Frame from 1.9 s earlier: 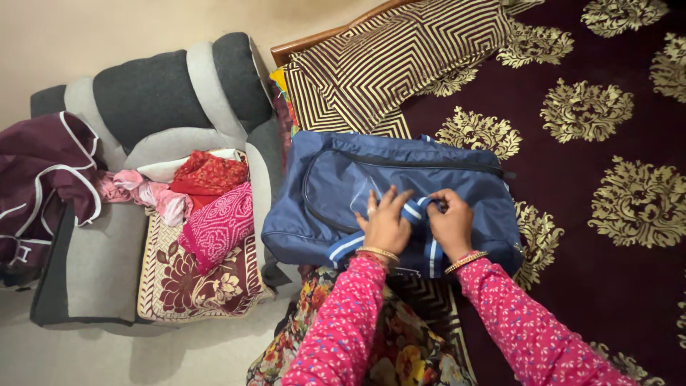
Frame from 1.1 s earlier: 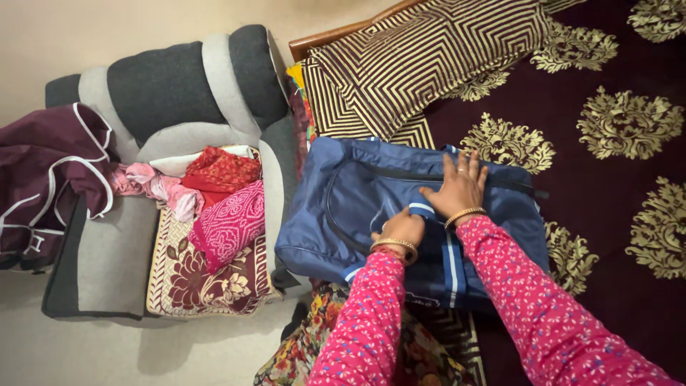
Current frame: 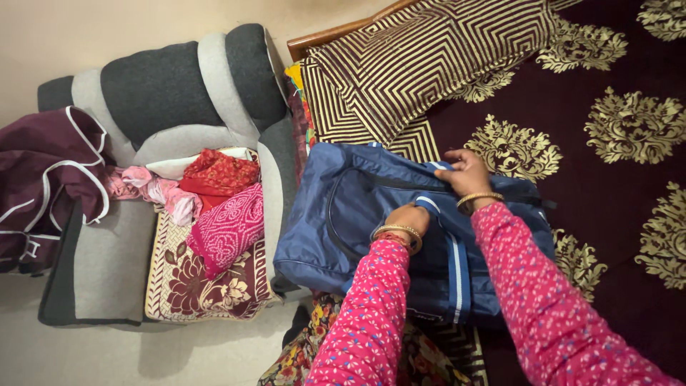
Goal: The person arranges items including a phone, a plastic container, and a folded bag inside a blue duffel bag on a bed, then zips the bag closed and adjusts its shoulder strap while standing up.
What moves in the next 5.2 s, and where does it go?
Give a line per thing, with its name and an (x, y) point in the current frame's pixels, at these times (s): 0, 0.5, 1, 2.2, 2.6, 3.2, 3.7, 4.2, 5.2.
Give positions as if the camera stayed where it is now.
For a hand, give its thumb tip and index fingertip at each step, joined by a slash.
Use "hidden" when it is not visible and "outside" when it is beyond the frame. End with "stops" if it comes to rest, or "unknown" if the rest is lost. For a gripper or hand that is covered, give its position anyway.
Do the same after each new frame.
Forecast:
blue duffel bag: (413, 231) (411, 227) (411, 223) (422, 245) (415, 249) (428, 256) (435, 266) (446, 269) (382, 281)
left hand: (424, 199)/(418, 204) (426, 198)/(422, 202) (389, 190)/(379, 171) (392, 173)/(388, 201) (387, 140)/(384, 177) (459, 273)/(464, 237) (437, 231)/(430, 232) (405, 202)/(405, 195) (343, 200)/(348, 205)
right hand: (426, 166)/(437, 142) (420, 185)/(421, 163) (397, 226)/(394, 207) (430, 202)/(440, 185) (434, 192)/(428, 200) (445, 182)/(463, 210) (429, 202)/(433, 207) (409, 275)/(423, 207) (360, 272)/(351, 221)

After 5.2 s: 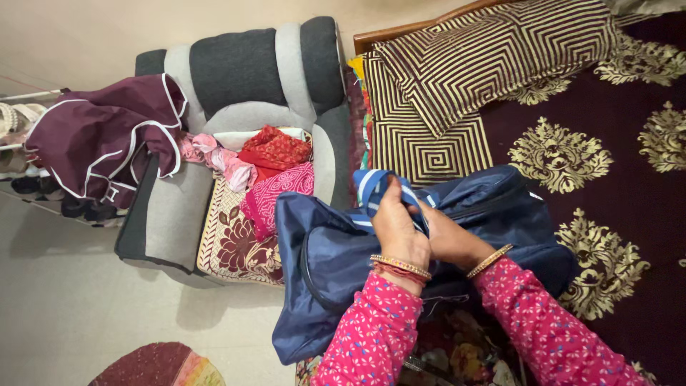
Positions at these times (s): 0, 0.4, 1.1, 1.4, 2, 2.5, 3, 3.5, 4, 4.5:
blue duffel bag: (420, 257) (426, 259) (432, 257) (398, 246) (323, 211) (354, 219) (343, 192) (306, 181) (259, 223) (195, 241)
left hand: (393, 179)/(397, 184) (397, 182)/(395, 178) (392, 181)/(394, 172) (373, 182)/(375, 170) (296, 118)/(295, 107) (345, 156)/(335, 131) (345, 180)/(318, 113) (280, 145)/(263, 143) (246, 197)/(237, 195) (175, 209)/(161, 210)
right hand: (401, 247)/(395, 201) (398, 235)/(401, 215) (400, 234)/(396, 216) (388, 235)/(385, 217) (342, 160)/(339, 154) (366, 155)/(362, 156) (352, 129)/(347, 118) (292, 153)/(288, 145) (246, 190)/(246, 176) (194, 196)/(192, 190)

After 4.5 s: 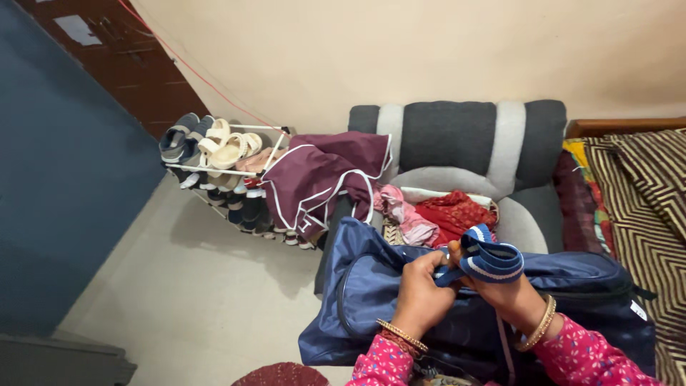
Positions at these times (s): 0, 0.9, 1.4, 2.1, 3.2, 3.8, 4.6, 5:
blue duffel bag: (472, 311) (367, 250) (330, 246) (266, 240) (194, 217) (172, 203) (110, 198) (97, 186)
left hand: (459, 279)/(449, 278) (354, 226)/(349, 222) (322, 226)/(318, 222) (260, 218)/(257, 216) (173, 189)/(181, 189) (168, 185)/(171, 185) (144, 195)/(147, 182) (123, 167)/(126, 163)
right hand: (460, 265)/(449, 256) (352, 217)/(348, 213) (310, 210)/(318, 222) (257, 205)/(266, 215) (179, 182)/(179, 177) (160, 170)/(156, 171) (76, 174)/(70, 171) (68, 166)/(67, 162)

